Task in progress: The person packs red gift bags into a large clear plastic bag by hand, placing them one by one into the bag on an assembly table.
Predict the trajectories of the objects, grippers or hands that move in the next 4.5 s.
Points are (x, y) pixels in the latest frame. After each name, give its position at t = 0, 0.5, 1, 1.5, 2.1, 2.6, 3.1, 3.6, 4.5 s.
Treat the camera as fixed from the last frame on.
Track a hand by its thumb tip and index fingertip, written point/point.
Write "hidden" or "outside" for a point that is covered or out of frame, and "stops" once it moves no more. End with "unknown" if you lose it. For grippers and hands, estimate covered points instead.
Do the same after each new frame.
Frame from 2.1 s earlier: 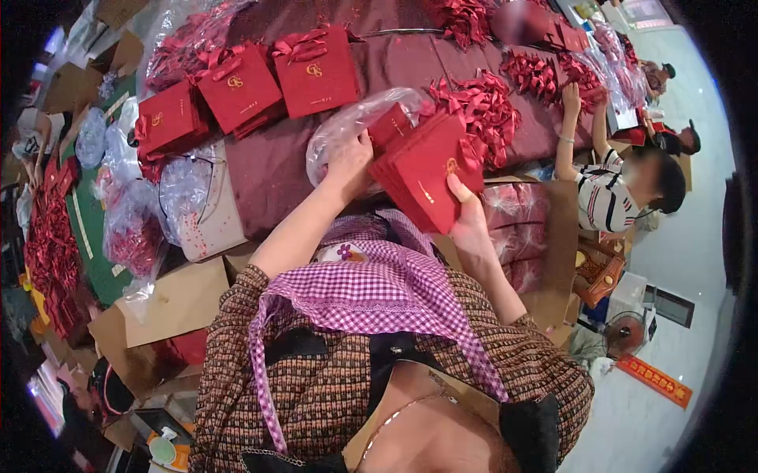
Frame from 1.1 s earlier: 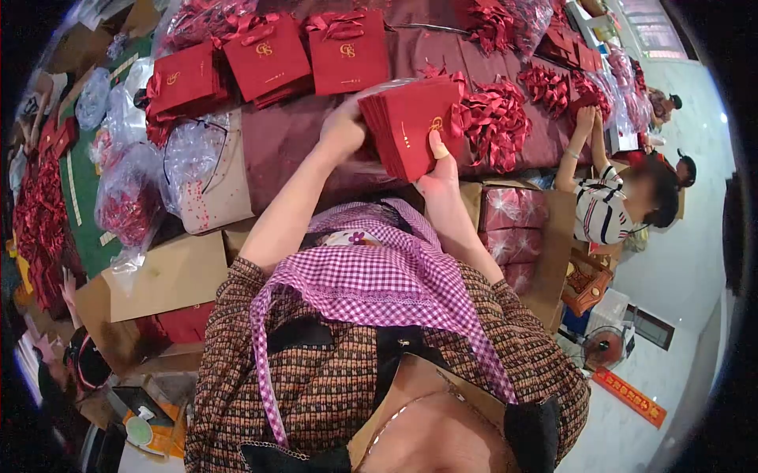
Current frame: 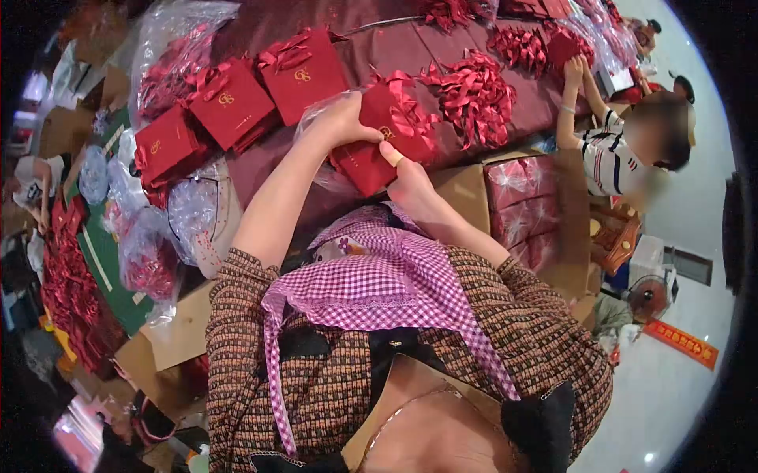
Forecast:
large clear plastic bag: (328, 151) (339, 151) (341, 166) (380, 176) (368, 162) (359, 167) (365, 163) (359, 156) (365, 144)
left hand: (375, 139)/(358, 100) (386, 138)/(366, 93) (381, 138)/(361, 96) (377, 138)/(362, 95) (381, 147)/(354, 104) (375, 154)/(352, 119) (378, 155)/(356, 126) (372, 151)/(354, 114) (368, 149)/(349, 113)
right hand: (388, 144)/(376, 142) (412, 152)/(395, 159) (406, 193)/(402, 179) (436, 185)/(432, 179) (362, 89)/(360, 83) (355, 103)/(359, 100) (360, 92)/(359, 90) (360, 83)/(361, 80) (417, 117)/(410, 120)

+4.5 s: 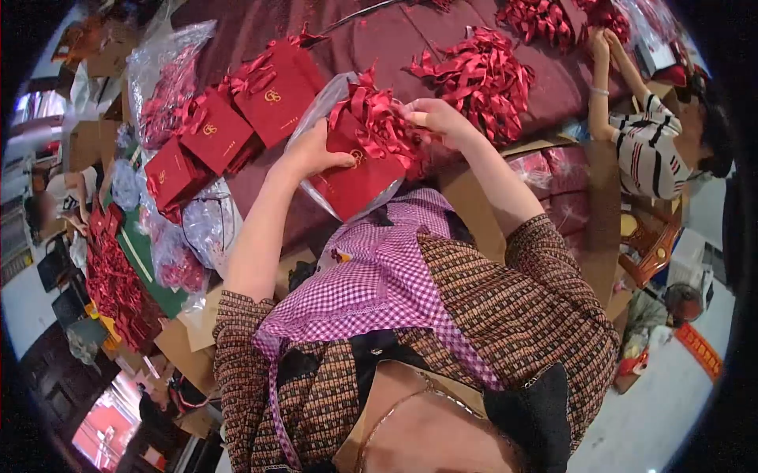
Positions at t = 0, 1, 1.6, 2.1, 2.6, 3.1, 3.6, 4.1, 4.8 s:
stack of red gift bags: (361, 160) (360, 158) (362, 159) (343, 172) (331, 169) (336, 168) (336, 164) (345, 154) (359, 150)
large clear plastic bag: (349, 154) (360, 164) (375, 157) (370, 153) (348, 160) (348, 166) (335, 171) (351, 170) (351, 170)
left hand: (350, 161)/(331, 120) (353, 158)/(347, 105) (352, 156)/(345, 109) (347, 147)/(335, 127) (320, 197)/(292, 166) (316, 224)/(314, 224) (298, 226)/(294, 225) (349, 171)/(336, 138) (358, 196)/(341, 144)
right hand: (407, 115)/(401, 117) (422, 114)/(422, 104) (425, 112)/(416, 97) (362, 180)/(327, 145) (372, 186)/(340, 143) (375, 182)/(342, 139) (359, 162)/(346, 137) (366, 174)/(352, 148) (300, 77)/(315, 69)

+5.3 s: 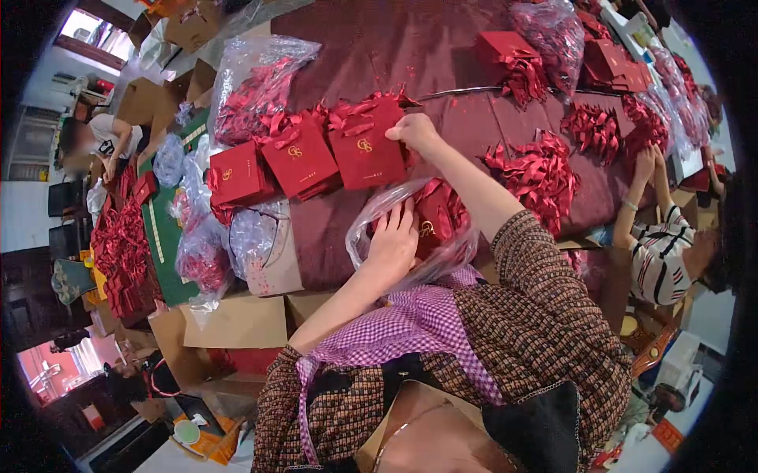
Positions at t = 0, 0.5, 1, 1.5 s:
right hand: (386, 133)/(397, 136) (389, 117)/(409, 111) (388, 120)/(416, 127) (390, 119)/(402, 128)

